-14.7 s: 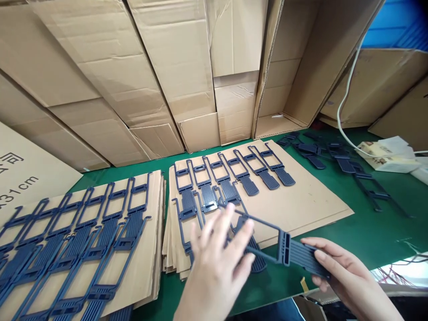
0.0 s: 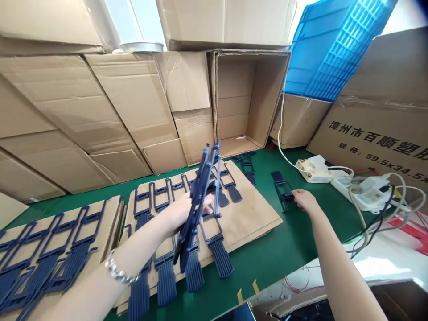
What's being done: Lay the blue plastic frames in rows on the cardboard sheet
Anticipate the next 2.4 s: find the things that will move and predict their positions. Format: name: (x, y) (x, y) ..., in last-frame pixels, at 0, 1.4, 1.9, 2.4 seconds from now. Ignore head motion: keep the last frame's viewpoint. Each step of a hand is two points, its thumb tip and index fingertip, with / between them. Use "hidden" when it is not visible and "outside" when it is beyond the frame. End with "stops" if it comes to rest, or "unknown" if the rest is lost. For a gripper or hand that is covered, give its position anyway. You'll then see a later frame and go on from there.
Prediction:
blue plastic frame: hidden (301, 226) (289, 227) (297, 230)
bunch of blue plastic frames: (199, 201) hidden (249, 158) (251, 161)
right hand: (290, 188)/(290, 192) (292, 200)/(291, 208) (289, 199)/(287, 208) (295, 196)/(292, 208)

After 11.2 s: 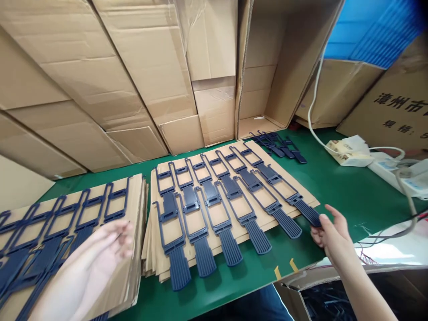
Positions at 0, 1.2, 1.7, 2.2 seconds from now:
blue plastic frame: (245, 216) (245, 216) (250, 218) (260, 216)
blue plastic frame: (270, 205) (270, 205) (274, 205) (286, 207)
blue plastic frame: (292, 197) (292, 197) (296, 197) (309, 198)
cardboard sheet: (227, 201) (230, 197) (233, 197) (244, 194)
left hand: (123, 233)/(124, 225) (148, 213)/(150, 201) (148, 209)/(153, 203) (166, 206)/(165, 203)

